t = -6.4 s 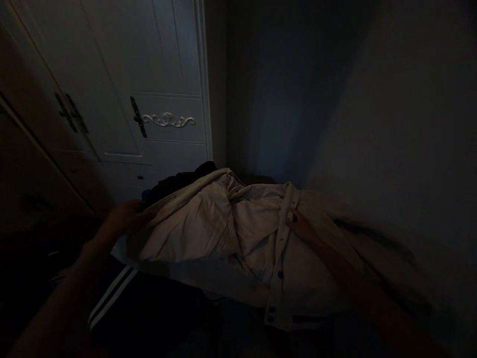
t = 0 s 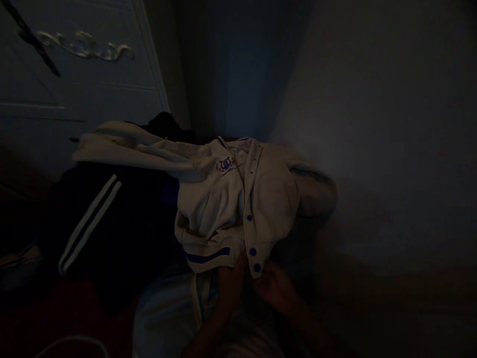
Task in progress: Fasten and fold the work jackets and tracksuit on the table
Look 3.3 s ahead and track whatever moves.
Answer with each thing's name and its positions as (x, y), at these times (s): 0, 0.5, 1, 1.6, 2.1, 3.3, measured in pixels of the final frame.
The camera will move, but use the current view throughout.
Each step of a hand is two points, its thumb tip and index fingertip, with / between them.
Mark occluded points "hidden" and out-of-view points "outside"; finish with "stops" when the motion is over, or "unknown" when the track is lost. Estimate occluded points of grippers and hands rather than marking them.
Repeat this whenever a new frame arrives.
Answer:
left hand: (247, 253)/(238, 246) (243, 249)/(243, 253) (231, 245)/(231, 243) (240, 241)/(230, 236) (247, 228)/(237, 224) (253, 248)/(248, 249)
right hand: (260, 264)/(255, 264) (255, 264)/(259, 241) (243, 249)/(248, 241) (262, 245)/(262, 238) (262, 238)/(261, 226) (261, 244)/(254, 240)

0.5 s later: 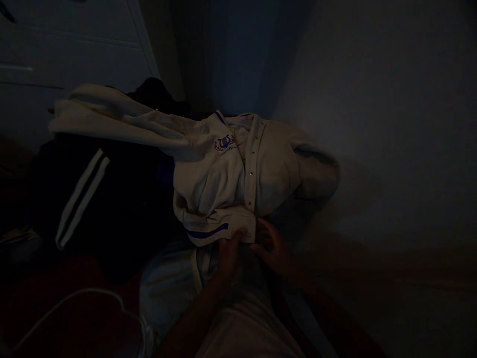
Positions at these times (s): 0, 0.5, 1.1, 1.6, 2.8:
left hand: (243, 228)/(242, 232) (231, 225)/(231, 223) (240, 221)/(229, 216) (248, 208)/(237, 203) (254, 228)/(249, 229)
right hand: (254, 242)/(259, 221) (242, 228)/(247, 221) (263, 225)/(262, 218) (263, 218)/(263, 206) (263, 223)/(255, 220)

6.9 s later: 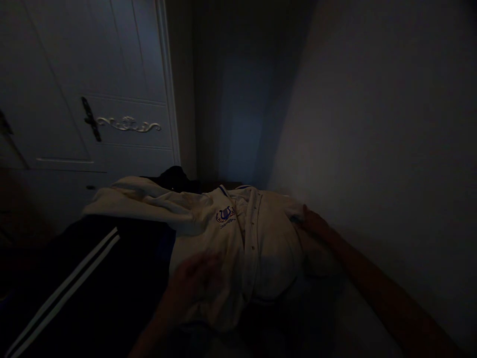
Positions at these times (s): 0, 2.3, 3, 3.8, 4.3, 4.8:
cream varsity jacket with blue trim: (244, 249) (240, 238) (238, 237) (241, 242) (236, 239) (236, 243)
right hand: (299, 224)/(302, 210) (281, 177)/(277, 175) (242, 195)/(242, 198) (257, 207)/(257, 203) (232, 205)/(229, 206) (216, 212)/(221, 218)

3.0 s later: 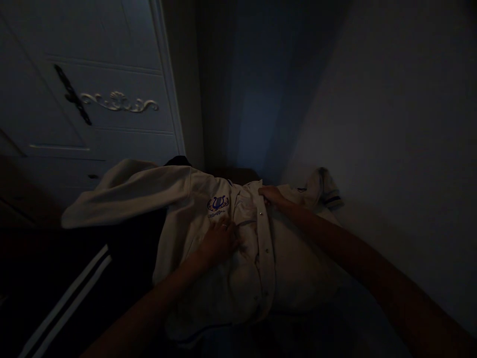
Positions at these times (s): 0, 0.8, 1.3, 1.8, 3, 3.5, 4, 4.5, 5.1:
left hand: (239, 241)/(234, 224) (237, 210)/(233, 200) (227, 202)/(222, 203) (225, 220)/(224, 212) unknown
right hand: (259, 194)/(259, 198) (275, 208)/(274, 201) (246, 208)/(243, 208) (227, 214)/(232, 221) (244, 200)/(249, 195) (254, 189)/(253, 193) (260, 210)/(260, 210) (301, 201)/(301, 202) (272, 277)/(276, 277)

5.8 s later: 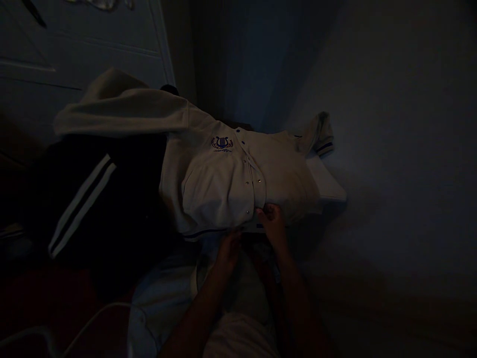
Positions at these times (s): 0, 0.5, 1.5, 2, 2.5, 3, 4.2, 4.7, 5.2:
left hand: (239, 234)/(238, 235) (240, 236)/(235, 234) (235, 242)/(230, 243) (247, 240)/(248, 237) (248, 236)/(234, 233) (248, 236)/(238, 236) (256, 238)/(244, 234) (256, 238)/(251, 236) (250, 251)/(244, 251)
right hand: (259, 210)/(263, 208) (260, 213)/(259, 212) (263, 216)/(266, 209) (258, 226)/(264, 213) (255, 235)/(258, 237) (259, 233)/(261, 231) (262, 232)/(257, 231) (266, 234)/(256, 229) (262, 238)/(254, 231)

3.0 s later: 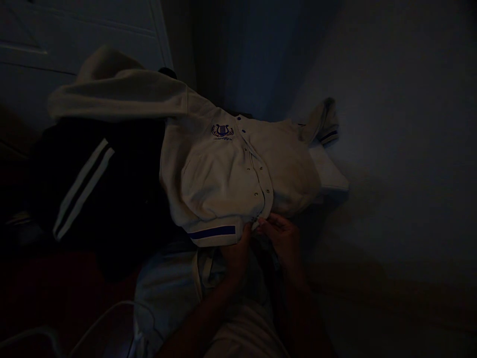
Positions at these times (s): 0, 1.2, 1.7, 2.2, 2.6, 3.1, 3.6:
left hand: (248, 221)/(238, 222) (255, 223)/(244, 219) (255, 222)/(251, 221) (250, 235)/(244, 235) (233, 231)/(233, 228) (243, 210)/(237, 198) (246, 204)/(241, 200)
right hand: (259, 218)/(261, 217) (261, 218)/(256, 216) (265, 218)/(256, 214) (261, 223)/(254, 215) (264, 197)/(267, 190) (259, 199)/(260, 196) (266, 196)/(267, 193)

